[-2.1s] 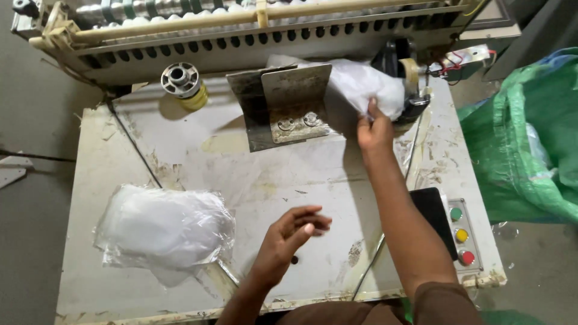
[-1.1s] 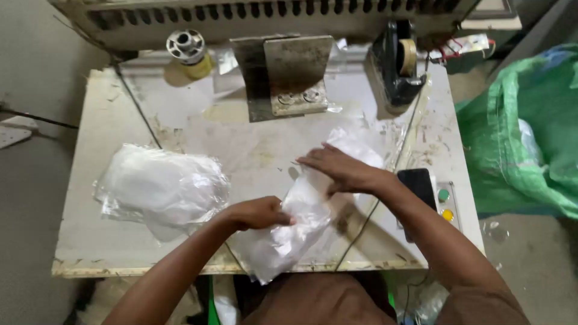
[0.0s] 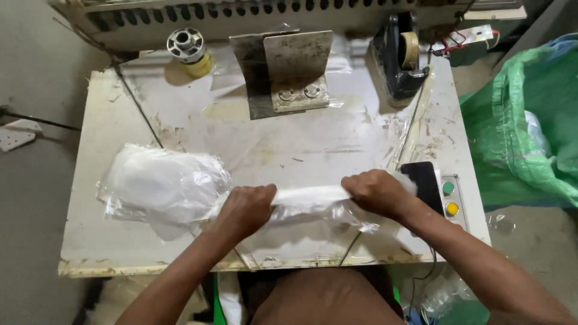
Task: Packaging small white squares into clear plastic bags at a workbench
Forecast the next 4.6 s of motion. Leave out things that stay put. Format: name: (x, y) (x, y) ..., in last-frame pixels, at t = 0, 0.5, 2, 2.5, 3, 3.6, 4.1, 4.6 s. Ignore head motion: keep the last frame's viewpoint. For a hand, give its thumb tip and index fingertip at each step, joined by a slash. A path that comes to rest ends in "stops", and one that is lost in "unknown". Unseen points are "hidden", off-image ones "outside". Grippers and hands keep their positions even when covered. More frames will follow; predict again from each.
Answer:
bundle of white plastic bags: (309, 199) (307, 196) (296, 175) (319, 262) (303, 264) (321, 196) (319, 203) (276, 218)
left hand: (273, 198)/(271, 199) (269, 207)/(267, 203) (288, 167)/(284, 190) (285, 263)/(303, 258) (279, 260)/(282, 264) (283, 209)/(268, 188) (242, 192)/(242, 178) (251, 210)/(260, 206)
right hand: (350, 189)/(351, 186) (348, 194)/(351, 191) (291, 184)/(292, 166) (332, 272)/(314, 260) (318, 273)/(300, 260) (321, 210)/(322, 204) (315, 208)/(315, 200) (282, 224)/(272, 205)

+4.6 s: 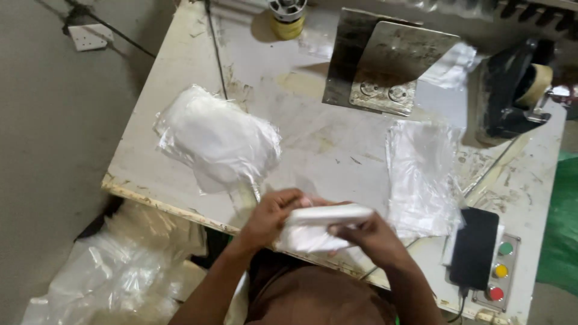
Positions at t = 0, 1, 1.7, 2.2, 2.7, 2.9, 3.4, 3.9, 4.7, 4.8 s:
bundle of white plastic bags: (325, 221) (341, 164) (337, 204) (342, 206) (339, 217) (332, 242) (342, 236) (329, 189) (358, 203) (358, 204)
left hand: (304, 204)/(311, 202) (352, 217)/(368, 213) (351, 216)/(347, 180) (338, 209)/(341, 180) (337, 216)/(340, 194) (338, 230)/(335, 220) (346, 231)/(354, 210) (321, 207)/(346, 196) (358, 226)/(370, 219) (370, 232)/(374, 222)
right hand: (331, 231)/(323, 205) (363, 197)/(358, 199) (383, 199)/(394, 177) (344, 218)/(359, 184) (353, 215)/(353, 195) (347, 225)/(343, 217) (353, 229)/(351, 222) outside (441, 181)/(438, 172) (392, 213)/(397, 208)

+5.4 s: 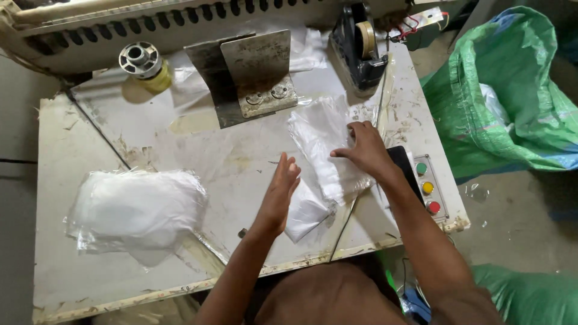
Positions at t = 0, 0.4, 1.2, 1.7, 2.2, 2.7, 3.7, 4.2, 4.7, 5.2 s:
bundle of white plastic bags: (327, 149) (331, 154) (301, 265) (294, 281) (304, 201) (313, 219) (294, 189) (244, 204) (273, 210) (275, 208)
left hand: (297, 169)/(284, 156) (299, 152)/(300, 149) (279, 293)/(287, 287) (271, 292)/(268, 266) (267, 224)/(248, 202) (246, 230)/(236, 202) (242, 222)/(251, 202) (276, 205)/(277, 202) (285, 217)/(267, 189) (285, 216)/(273, 188)
right hand: (331, 157)/(348, 129) (331, 157)/(335, 148) (326, 260)/(316, 255) (308, 267)/(289, 273) (309, 219)/(308, 211) (319, 229)/(304, 211) (296, 205)/(294, 184) (281, 200)/(281, 208) (284, 202)/(285, 213) (273, 232)/(271, 195)

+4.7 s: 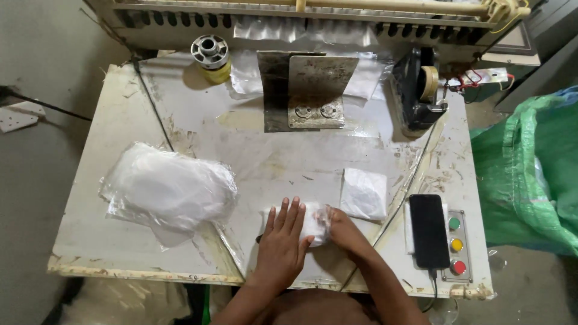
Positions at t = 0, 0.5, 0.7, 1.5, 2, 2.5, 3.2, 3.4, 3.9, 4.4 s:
bundle of white plastic bags: (364, 193) (364, 193) (364, 193) (364, 193) (364, 193) (364, 193) (364, 193) (364, 193) (364, 193) (357, 219)
bundle of white plastic bags: (300, 224) (301, 222) (304, 217) (306, 253) (312, 265) (314, 228) (310, 216) (320, 219) (367, 237) (366, 196)
left hand: (312, 235)/(301, 203) (308, 233)/(304, 202) (303, 227)/(300, 198) (304, 246)/(302, 240) (311, 248)/(305, 245) (296, 217)/(309, 207) (302, 235)/(314, 225) (315, 240)/(329, 231) (355, 242)/(361, 242) (360, 211)/(352, 181)
right hand: (311, 219)/(309, 229) (293, 246)/(300, 208) (297, 243)/(305, 204) (318, 242)/(309, 236) (329, 251)/(318, 247) (369, 179)/(363, 150) (443, 109)/(437, 119) (402, 157)/(398, 147) (363, 246)/(377, 237) (364, 215)/(391, 191)

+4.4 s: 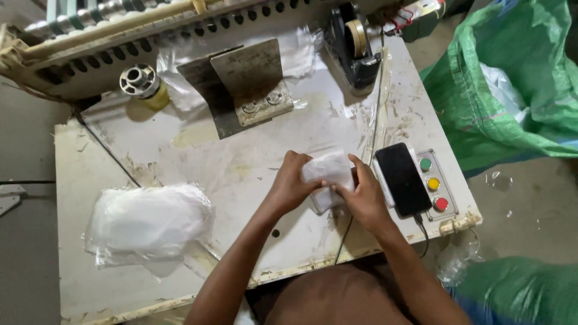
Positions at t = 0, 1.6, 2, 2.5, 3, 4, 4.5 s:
bundle of white plastic bags: hidden (229, 68) (229, 68) (231, 59) (239, 57) (245, 59) (320, 67)
left hand: (325, 186)/(311, 160) (345, 289)/(410, 265) (166, 116)/(196, 85) (163, 88)/(192, 77) (248, 151)/(244, 142) (259, 154)/(257, 146) (306, 124)/(303, 124)
right hand: (331, 189)/(351, 157) (311, 102)/(308, 89) (313, 46)/(287, 37) (290, 45)/(278, 48) (324, 45)/(308, 68) (280, 53)/(289, 58) (343, 95)/(342, 91)

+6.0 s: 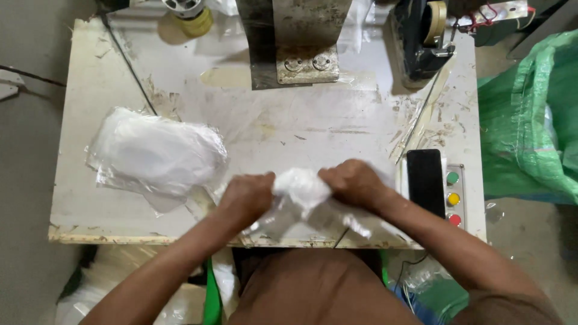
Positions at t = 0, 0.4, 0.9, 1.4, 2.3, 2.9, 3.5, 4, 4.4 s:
bundle of white plastic bags: (301, 188) (305, 177) (253, 137) (303, 163) (313, 238) (301, 230) (290, 190) (313, 174) (300, 169)
bundle of white plastic bags: hidden hidden (369, 109) (367, 129) stops
left hand: (277, 197)/(275, 199) (260, 182)/(261, 181) (237, 154)/(235, 166) (287, 151)/(286, 160) (287, 248)/(300, 255) (294, 218)/(284, 226) (269, 189)/(255, 165) (201, 178)/(203, 179) (257, 200)/(267, 192)
right hand: (327, 190)/(327, 191) (343, 172)/(343, 172) (367, 113)/(383, 120) (309, 164)/(300, 152) (348, 227)/(340, 204) (320, 224)/(310, 220) (304, 202)/(308, 179) (310, 188)/(316, 170) (312, 185)/(310, 174)

